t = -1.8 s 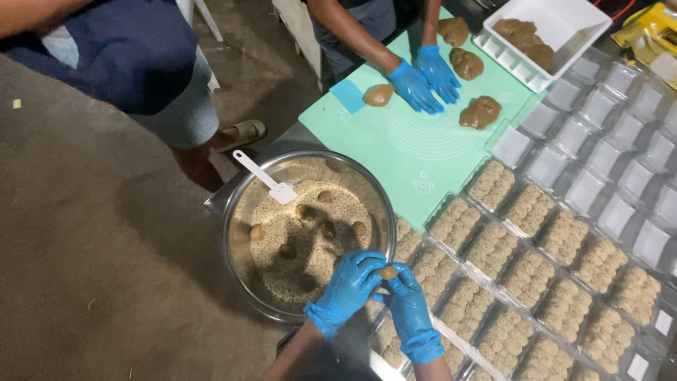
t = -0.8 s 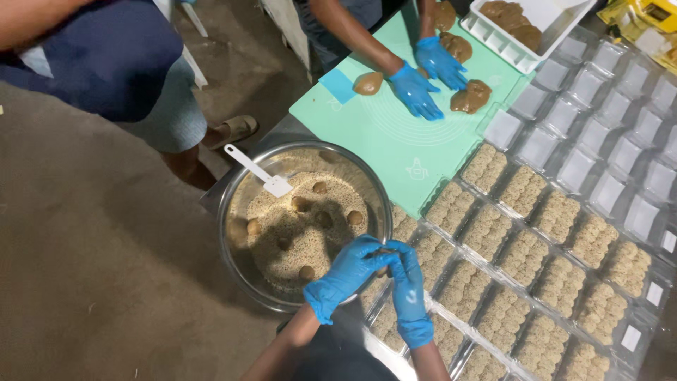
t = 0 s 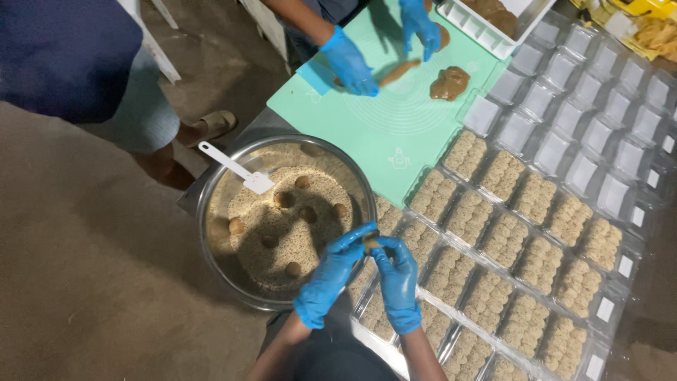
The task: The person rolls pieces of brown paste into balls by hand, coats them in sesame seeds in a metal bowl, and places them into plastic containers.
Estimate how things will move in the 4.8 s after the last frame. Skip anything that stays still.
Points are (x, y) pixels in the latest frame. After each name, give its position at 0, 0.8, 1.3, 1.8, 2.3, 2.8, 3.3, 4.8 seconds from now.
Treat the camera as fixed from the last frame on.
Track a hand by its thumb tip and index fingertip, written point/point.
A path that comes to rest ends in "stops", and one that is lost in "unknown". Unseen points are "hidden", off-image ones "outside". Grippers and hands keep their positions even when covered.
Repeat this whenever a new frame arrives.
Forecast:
brown paste piece: (370, 243) (368, 245) (364, 249) (358, 254) hidden hidden hidden hidden
left hand: (365, 249)/(369, 232) (363, 236)/(368, 227) (367, 246)/(377, 237) (356, 236)/(368, 241) (366, 266)/(366, 272) (349, 262)/(342, 233) (284, 277)/(285, 270) (269, 226)/(263, 223)
right hand: (372, 252)/(373, 240) (379, 245)/(378, 238) (369, 251)/(365, 243) (357, 266)/(360, 248) (360, 262)/(348, 249) (352, 272)/(329, 264) (368, 248)/(361, 251) (325, 202)/(325, 198)

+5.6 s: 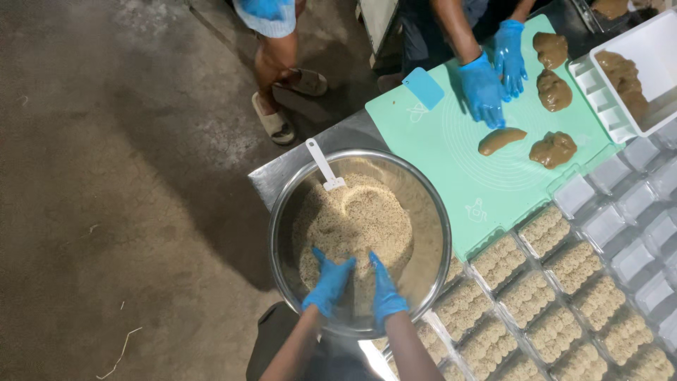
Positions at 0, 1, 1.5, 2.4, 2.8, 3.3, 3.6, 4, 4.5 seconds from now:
pair of sesame-coated balls: hidden hidden hidden (312, 239) (302, 246) (298, 243) (296, 246) (308, 235) (373, 241)
pair of sesame-coated balls: hidden hidden hidden hidden hidden hidden (361, 250) (351, 244) (389, 243)
left hand: (352, 259)/(311, 249) (331, 233)/(332, 232) (324, 241)/(324, 231) (306, 242)/(309, 220) (294, 247)/(297, 228) (288, 246)/(291, 227) (285, 246)/(289, 227) (294, 246)/(298, 220) (356, 259)/(361, 228)
right hand: (370, 256)/(370, 251) (358, 248)/(361, 233) (342, 253)/(341, 238) (355, 247)/(354, 241) (338, 250)/(330, 223) (331, 262)/(322, 243) (355, 230)/(343, 234) (351, 240)/(339, 227) (381, 255)/(378, 231)

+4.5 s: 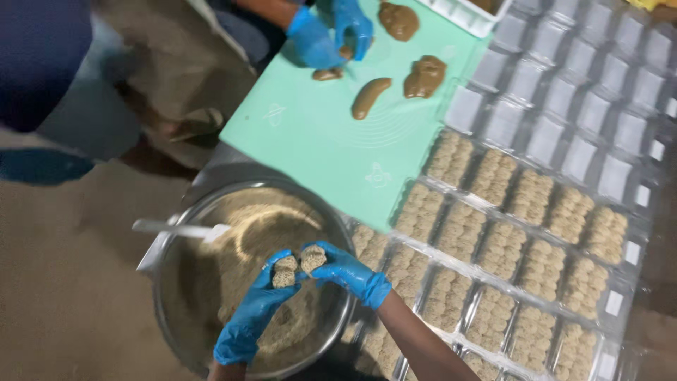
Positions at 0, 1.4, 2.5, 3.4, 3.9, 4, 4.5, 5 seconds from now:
pair of sesame-coated balls: (284, 272) hidden (459, 105) stops
pair of sesame-coated balls: (312, 258) (467, 120) (474, 110) stops
sesame-coated balls: hidden hidden hidden (309, 259) (315, 233) (316, 228) (316, 228) (313, 238)
left hand: (295, 287)/(290, 254) (461, 134)/(463, 110) (295, 280)/(288, 267) (283, 276)/(283, 250) (285, 268)/(283, 250) (281, 262)/(292, 254) (274, 266)/(287, 252) (275, 255)/(284, 247)
right hand: (316, 271)/(308, 247) (467, 136)/(471, 112) (302, 262)/(308, 242) (317, 258)/(312, 246) (326, 231)/(318, 208) (326, 236)/(314, 218) (314, 237)/(308, 222) (311, 215)/(300, 227)

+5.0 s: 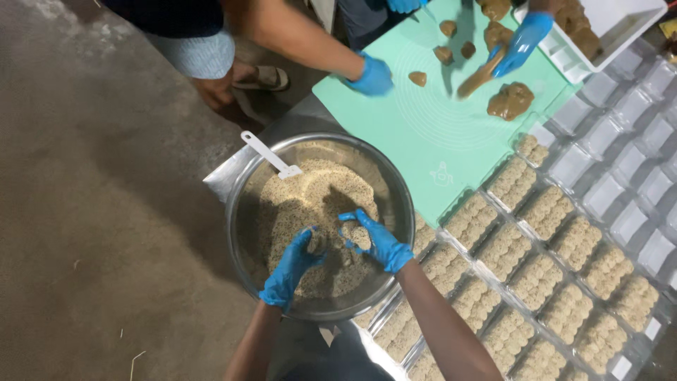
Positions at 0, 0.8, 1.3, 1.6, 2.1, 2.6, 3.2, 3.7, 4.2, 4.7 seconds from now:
sesame-coated balls: (315, 242) (312, 261) (516, 177) (564, 143) (556, 151) (545, 145) stops
sesame-coated balls: (357, 235) (342, 259) (538, 186) (583, 145) (569, 150) (555, 155) stops
single sesame-coated ball: hidden hidden hidden hidden hidden hidden hidden hidden (285, 251) (364, 223)
single sesame-coated ball: hidden hidden hidden hidden hidden hidden hidden hidden (340, 251) (382, 263)
left hand: (307, 236)/(317, 231) (306, 249)/(313, 250) (515, 182)/(516, 175) (552, 151)/(566, 138) (545, 164)/(562, 140) (500, 182)/(506, 162) (303, 270)/(290, 239) (312, 258)/(307, 243) (289, 250)/(295, 238) (367, 226)/(372, 224)
right hand: (360, 212)/(343, 219) (352, 254)/(346, 248) (530, 191)/(522, 177) (570, 157)/(575, 141) (557, 165)/(570, 144) (524, 184)/(540, 166) (311, 270)/(304, 234) (328, 268)/(328, 256) (336, 262)/(332, 250) (386, 268)/(384, 248)

